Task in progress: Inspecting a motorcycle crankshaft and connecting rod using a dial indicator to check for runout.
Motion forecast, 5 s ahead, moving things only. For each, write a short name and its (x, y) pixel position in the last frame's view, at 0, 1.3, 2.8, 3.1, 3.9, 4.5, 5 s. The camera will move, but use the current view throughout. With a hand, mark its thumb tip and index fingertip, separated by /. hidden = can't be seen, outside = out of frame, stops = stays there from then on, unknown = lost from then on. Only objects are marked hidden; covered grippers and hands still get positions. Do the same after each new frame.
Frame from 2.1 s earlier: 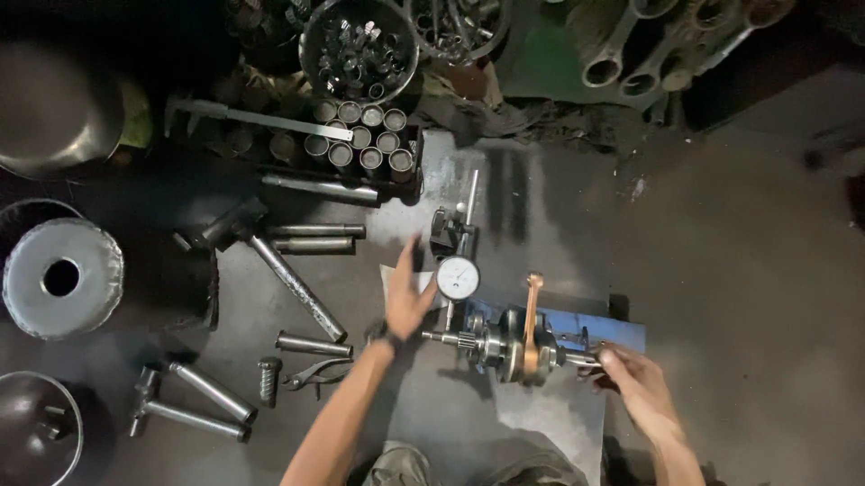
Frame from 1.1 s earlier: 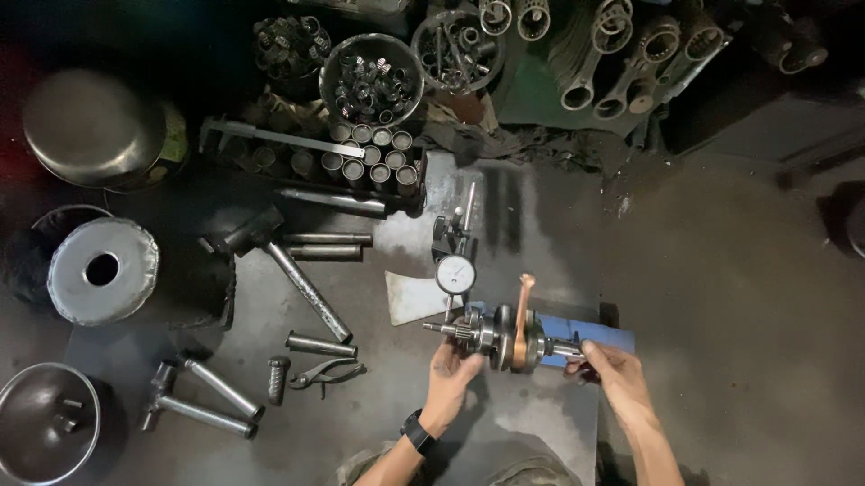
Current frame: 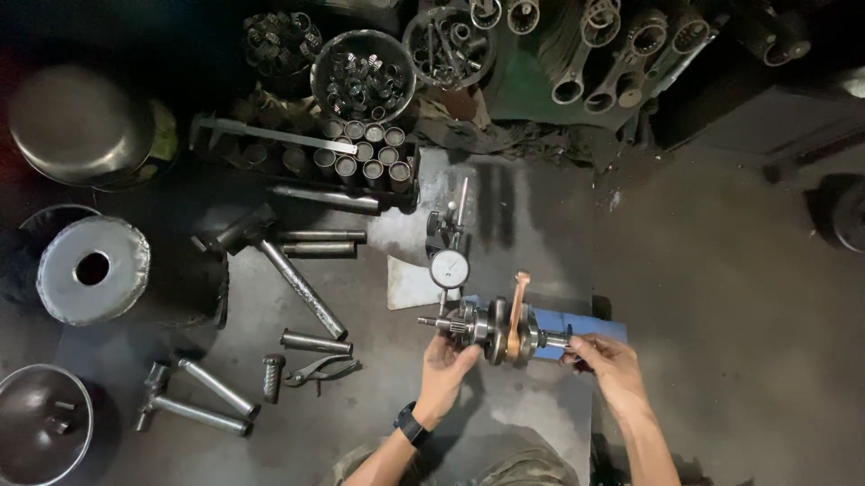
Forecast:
steel crankshaft with copper-colored connecting rod: (510, 333) (509, 335) (532, 412) (628, 471) outside outside outside
left hand: (475, 349)/(465, 317) (478, 348)/(464, 312) (492, 334)/(536, 355) (585, 363)/(614, 387) outside outside outside
right hand: (576, 340)/(569, 344) (572, 346)/(570, 344) (615, 438)/(566, 426) outside/(628, 402) outside outside outside

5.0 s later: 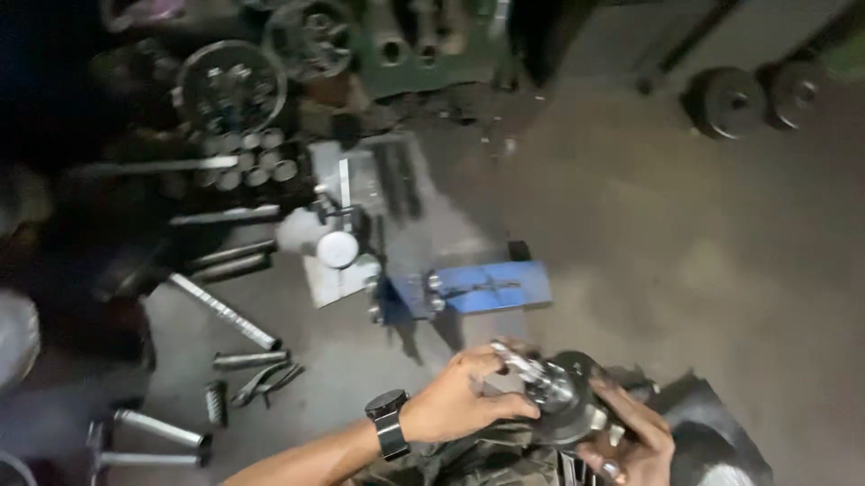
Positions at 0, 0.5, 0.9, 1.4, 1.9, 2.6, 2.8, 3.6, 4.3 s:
steel crankshaft with copper-colored connecting rod: (566, 400) (404, 297) (397, 284) (398, 285) (395, 280) (402, 286) (401, 284) (403, 287) (392, 281)
left hand: (529, 410)/(531, 359) (341, 307)/(346, 299) (350, 307)/(351, 296) (352, 304)/(355, 302) (352, 302)/(342, 281) (367, 302)/(346, 271) stops
right hand: (584, 444)/(604, 387) (456, 329)/(449, 247) (437, 284)/(439, 265) (436, 285)/(437, 268) (442, 269)/(446, 251) (470, 276)/(471, 276) (468, 283)/(468, 274) (472, 270)/(470, 279) (506, 333)/(517, 339)

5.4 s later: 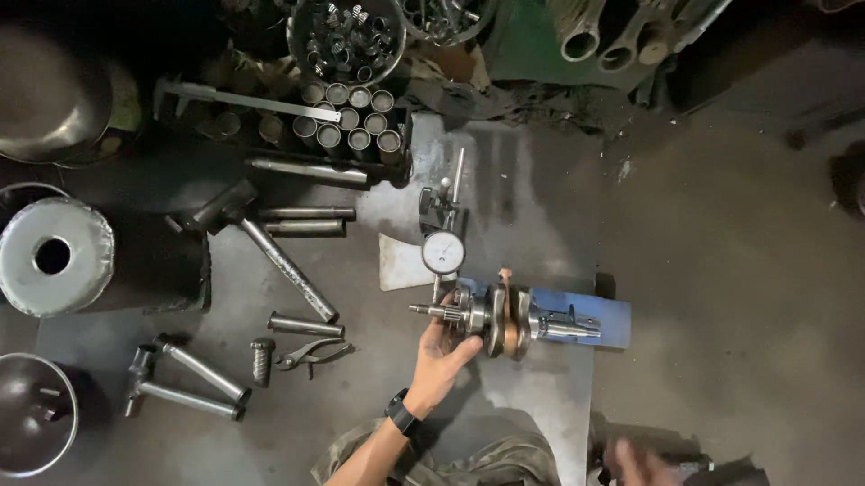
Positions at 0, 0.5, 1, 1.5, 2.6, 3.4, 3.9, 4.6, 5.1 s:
steel crankshaft with copper-colored connecting rod: (506, 320) (508, 314) (507, 310) (506, 312) (609, 394) outside outside (718, 485) (525, 338)
left hand: (478, 341)/(457, 292) (478, 331)/(456, 286) (478, 330)/(457, 285) (477, 330)/(455, 284) (556, 323)/(581, 327) outside (633, 440)/(660, 431) outside/(706, 455) (457, 340)/(462, 337)
right hand: (634, 458)/(628, 454) (578, 313)/(569, 327) (571, 328)/(569, 320) (579, 315)/(571, 302) (589, 453)/(639, 344) outside outside outside/(736, 454) (571, 356)/(575, 323)

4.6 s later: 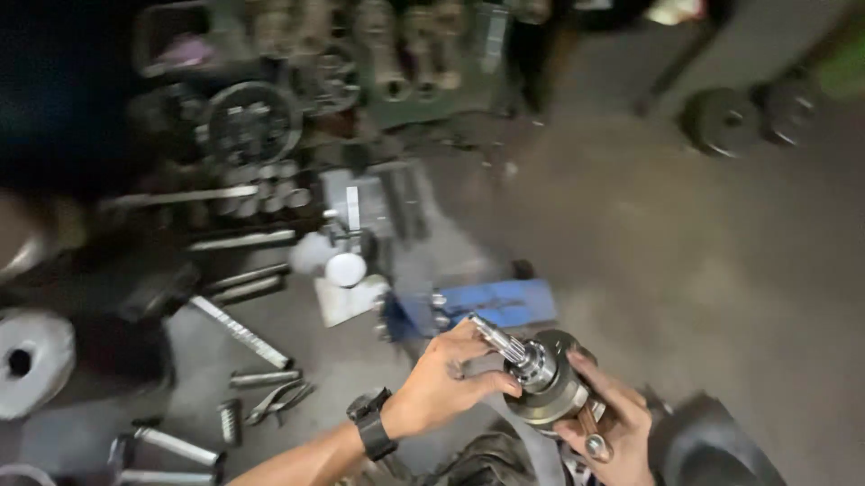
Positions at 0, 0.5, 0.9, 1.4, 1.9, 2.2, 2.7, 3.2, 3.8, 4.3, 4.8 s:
steel crankshaft with copper-colored connecting rod: (554, 381) (391, 315) (402, 309) stops
left hand: (516, 392)/(521, 354) (339, 336)/(343, 332) (358, 327)/(362, 323) (356, 325)/(362, 323) (364, 329)/(353, 300) stops
right hand: (555, 419)/(579, 354) (428, 317)/(427, 288) (436, 307)/(439, 291) (433, 309)/(437, 293) (462, 280)/(462, 277) (473, 285)/(474, 302) (462, 303)/(462, 300) (469, 286)/(463, 293) (466, 310)/(468, 298) (470, 283)/(470, 304) (467, 298)/(467, 301)

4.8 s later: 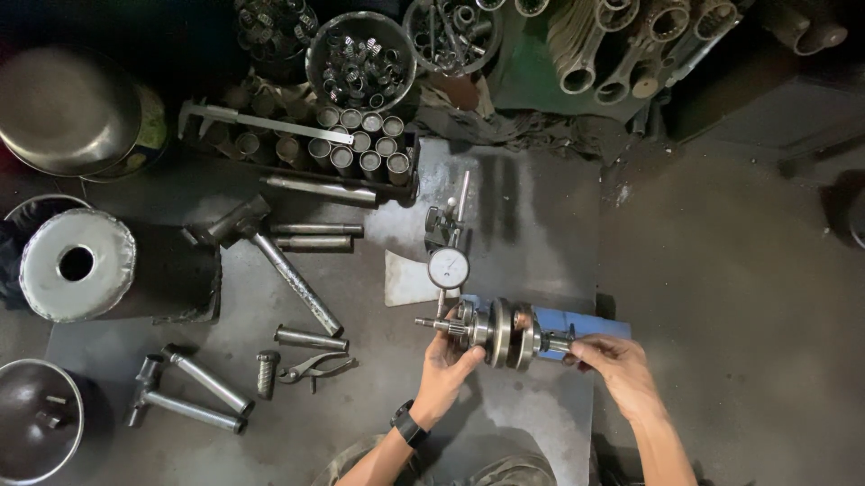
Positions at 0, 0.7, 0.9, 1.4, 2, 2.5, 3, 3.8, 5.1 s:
steel crankshaft with copper-colored connecting rod: (508, 335) (508, 336) (510, 335) (568, 387) outside outside outside (626, 445) (505, 342)
left hand: (480, 350)/(460, 306) (476, 351)/(459, 312) (455, 338)/(459, 335) (500, 319)/(530, 329) outside outside outside (605, 455)/(609, 415) (456, 344)/(456, 338)
right hand: (576, 348)/(571, 348) (584, 342)/(572, 332) (579, 345)/(573, 347) (533, 437)/(619, 342) outside/(740, 481) outside outside (618, 474)/(652, 404) (551, 357)/(552, 339)

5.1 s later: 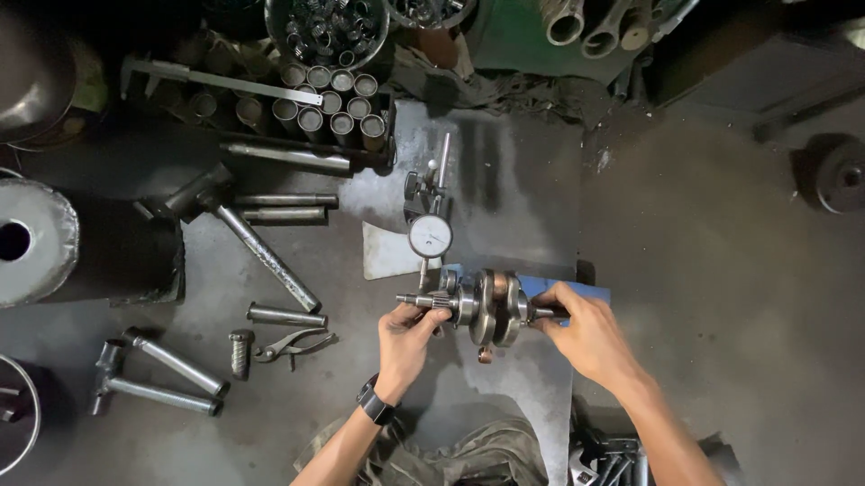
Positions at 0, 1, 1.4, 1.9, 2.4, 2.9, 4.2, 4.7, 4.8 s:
left hand: (445, 313)/(444, 307) (454, 318)/(432, 270) stops
right hand: (541, 321)/(542, 303) (561, 293)/(550, 315) (551, 308)/(546, 309) (554, 306)/(548, 294) (550, 312)/(546, 308) (563, 296)/(547, 308) (559, 299)/(545, 313) (548, 315)/(545, 306) (548, 317)/(546, 302)

